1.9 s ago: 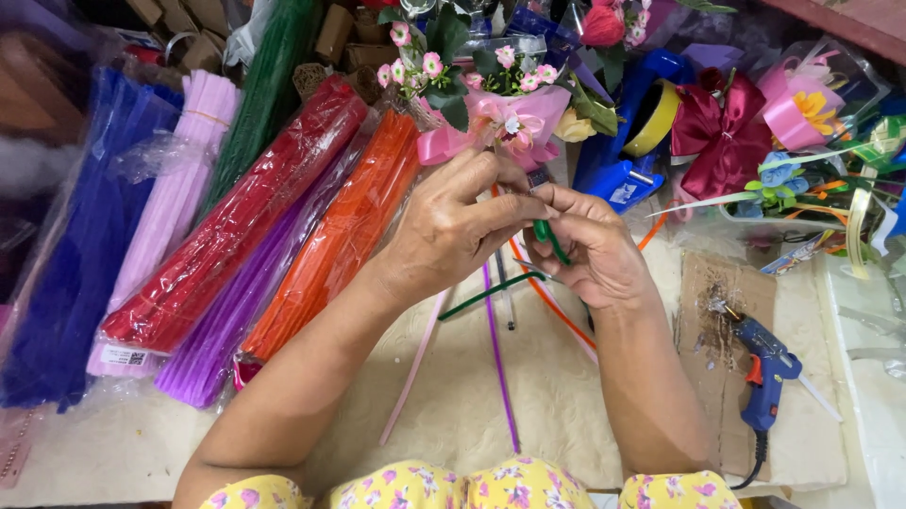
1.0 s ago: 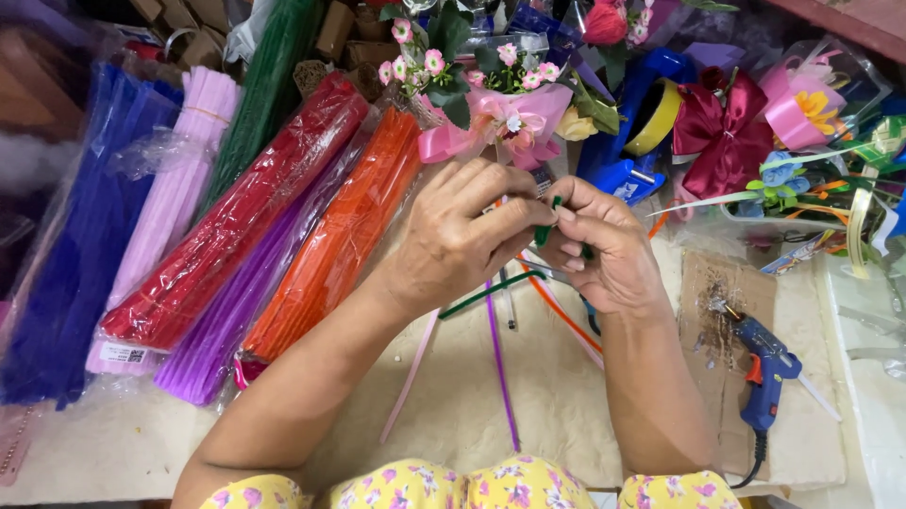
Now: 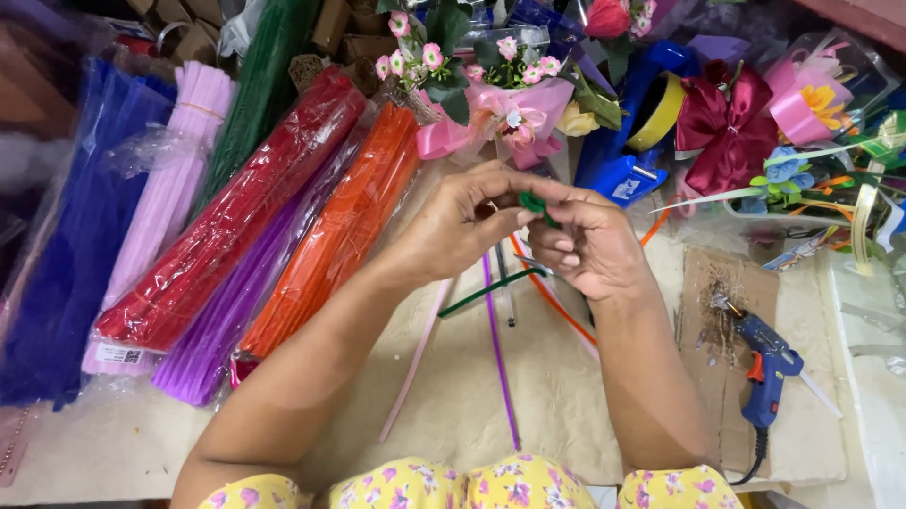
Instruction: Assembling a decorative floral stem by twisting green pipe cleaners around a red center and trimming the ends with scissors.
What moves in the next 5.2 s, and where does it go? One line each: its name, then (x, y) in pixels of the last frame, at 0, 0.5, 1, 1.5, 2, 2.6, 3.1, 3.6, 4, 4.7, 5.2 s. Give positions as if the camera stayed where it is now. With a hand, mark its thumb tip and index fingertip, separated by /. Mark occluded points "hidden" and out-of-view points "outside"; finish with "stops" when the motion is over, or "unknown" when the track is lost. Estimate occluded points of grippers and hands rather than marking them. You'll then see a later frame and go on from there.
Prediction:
short folded green pipe cleaner: (535, 206) (518, 184) (537, 203) (543, 201) (524, 195) (541, 201) (537, 181) (540, 217) (548, 234) (552, 211) (547, 215)
left hand: (532, 212)/(549, 184) (515, 182)/(519, 174) (517, 198)/(524, 187) (518, 197)/(536, 190) (506, 189)/(518, 176) (519, 201)/(527, 203) (520, 187)/(526, 188) (526, 208)/(535, 203) (538, 228)/(546, 213) (521, 208)/(546, 187) (526, 223)/(525, 222)
right hand: (546, 207)/(522, 174) (531, 210)/(516, 209) (556, 198)/(554, 196) (565, 195)/(557, 191) (525, 219)/(527, 228) (537, 218)/(529, 219) (545, 198)/(547, 186) (560, 207)/(549, 179) (564, 226)/(550, 211) (594, 183)/(590, 195) (570, 197)/(568, 206)

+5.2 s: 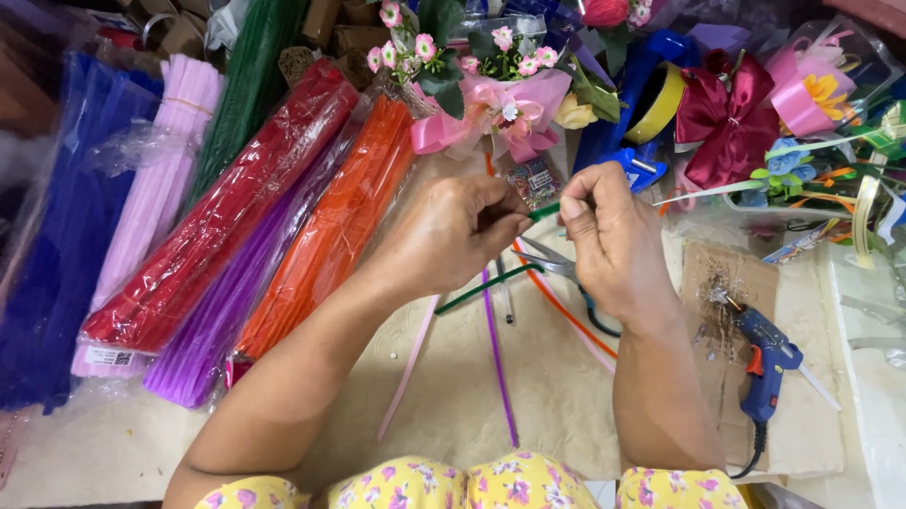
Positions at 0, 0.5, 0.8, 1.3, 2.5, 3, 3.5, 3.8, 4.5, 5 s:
short folded green pipe cleaner: (544, 212) (546, 178) (549, 184) (534, 208) (525, 227) (533, 221) (549, 206) (565, 204) (558, 220) (562, 209)
left hand: (522, 221)/(522, 220) (519, 205)/(525, 204) (522, 212)/(519, 213) (517, 229)/(525, 209) (514, 208)/(533, 189) (514, 223)/(517, 220) (537, 223)/(538, 224) (567, 221)/(567, 230) (553, 231)/(565, 242) (538, 222)/(544, 214)
right hand: (567, 194)/(565, 204) (555, 191)/(547, 189) (544, 192)/(536, 199) (538, 204)/(545, 217) (544, 209)/(548, 216) (549, 207)/(548, 216) (573, 193)/(563, 206) (591, 191)/(575, 201) (571, 213)/(560, 222) (588, 200)/(565, 191)

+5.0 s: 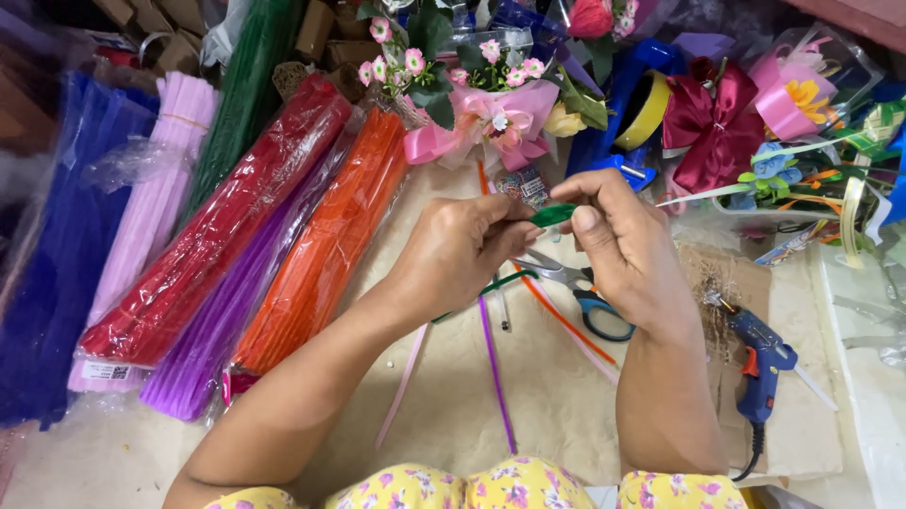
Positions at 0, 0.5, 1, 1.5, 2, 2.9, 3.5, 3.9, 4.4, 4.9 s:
short folded green pipe cleaner: (552, 215) (557, 227) (553, 220) (546, 222) (544, 217) (538, 215) (538, 223) (537, 232) (527, 213) (522, 201)
left hand: (529, 229)/(535, 221) (539, 241)/(547, 236) (540, 243)/(542, 234) (529, 225)/(535, 220) (528, 224)/(532, 220) (522, 220)/(533, 208) (509, 223)/(513, 219) (506, 222)/(510, 223) (520, 195)/(524, 199) (512, 189)/(516, 193)
right hand: (576, 206)/(554, 198) (570, 219)/(553, 225) (561, 222)/(557, 225) (560, 224)/(557, 226) (553, 224)/(550, 217) (549, 231)/(547, 233) (557, 236)/(554, 239) (552, 249)/(551, 251) (525, 235)/(529, 241) (524, 217)/(528, 227)

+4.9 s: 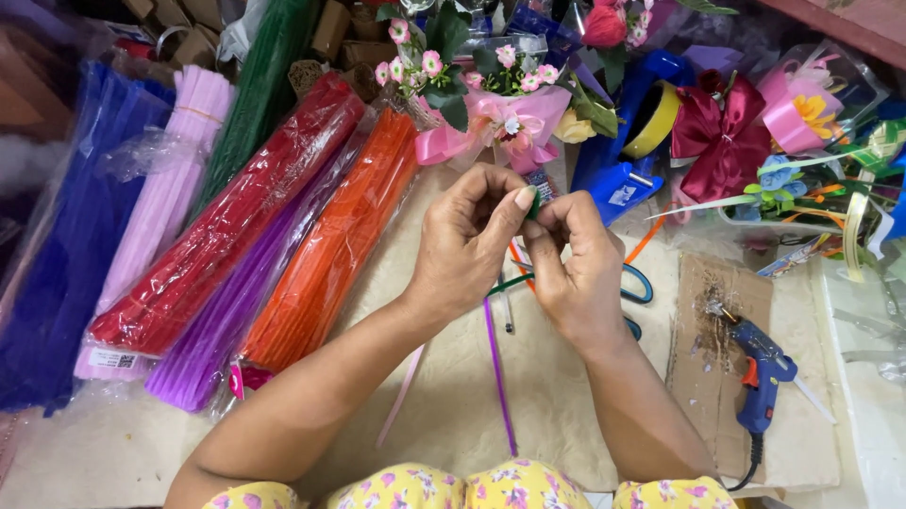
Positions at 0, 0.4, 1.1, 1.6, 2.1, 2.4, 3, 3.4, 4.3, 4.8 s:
short folded green pipe cleaner: (534, 202) (502, 216) (459, 274) (453, 275) (457, 278) (455, 278) (454, 277) (458, 289) (552, 230) (562, 230)
left hand: (525, 191)/(529, 195) (506, 216)/(503, 215) (470, 273)/(468, 272) (462, 273)/(459, 274) (476, 281)/(471, 284) (472, 283)/(468, 283) (468, 275)/(462, 286) (473, 296)/(466, 301) (538, 249)/(545, 229) (537, 249)/(557, 224)
right hand: (535, 218)/(539, 229) (518, 241)/(516, 244) (475, 286)/(476, 288) (463, 298)/(468, 287) (480, 292)/(477, 297) (475, 291)/(473, 300) (467, 298)/(471, 285) (474, 300)/(479, 313) (566, 220)/(554, 193) (582, 210)/(571, 209)

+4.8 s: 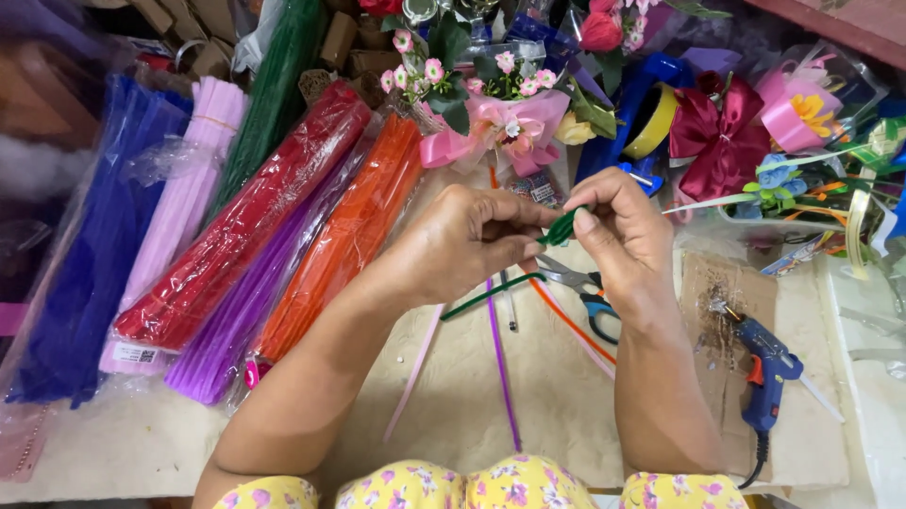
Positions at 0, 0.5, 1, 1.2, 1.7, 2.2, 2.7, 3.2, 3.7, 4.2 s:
short folded green pipe cleaner: (561, 228) (556, 204) (552, 209) (553, 207) (547, 212) (547, 208) (535, 208) (539, 216) (524, 204) (531, 218)
left hand: (537, 246)/(556, 222) (532, 223)/(539, 208) (518, 229)/(524, 227) (531, 221)/(537, 216) (528, 218)/(538, 216) (532, 214)/(540, 206) (516, 215)/(531, 197) (522, 209)/(531, 206) (501, 199)/(506, 186) (511, 216)/(519, 203)
right hand: (580, 208)/(570, 207) (556, 216)/(548, 210) (584, 211)/(583, 219) (577, 214)/(575, 225) (564, 224)/(562, 235) (545, 225)/(549, 235) (545, 233)/(546, 240) (544, 237)/(544, 241) (537, 224)/(529, 212) (528, 242)/(531, 256)

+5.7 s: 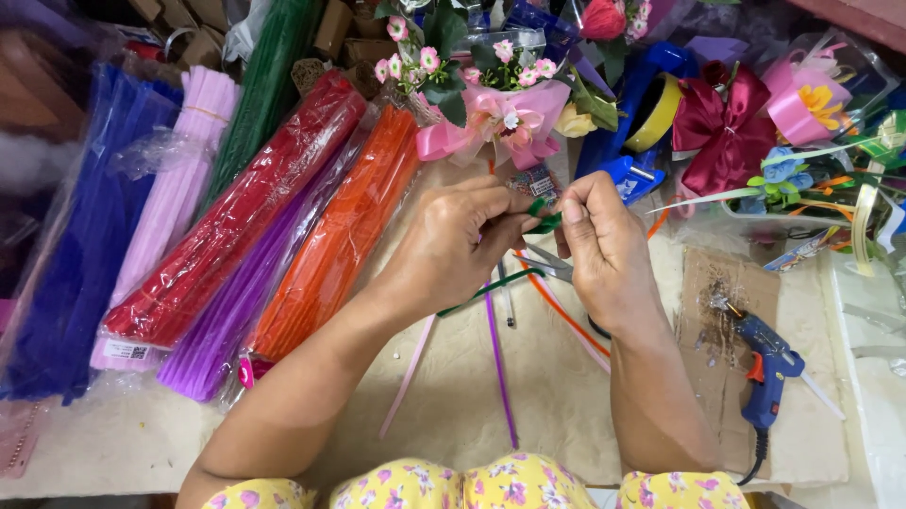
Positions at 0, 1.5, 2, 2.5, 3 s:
left hand: (524, 213)/(536, 214) (526, 213)/(525, 210) (531, 221)/(529, 214) (526, 216)/(517, 208) (531, 220)/(529, 211)
right hand: (574, 199)/(559, 222) (559, 211)/(548, 209) stops

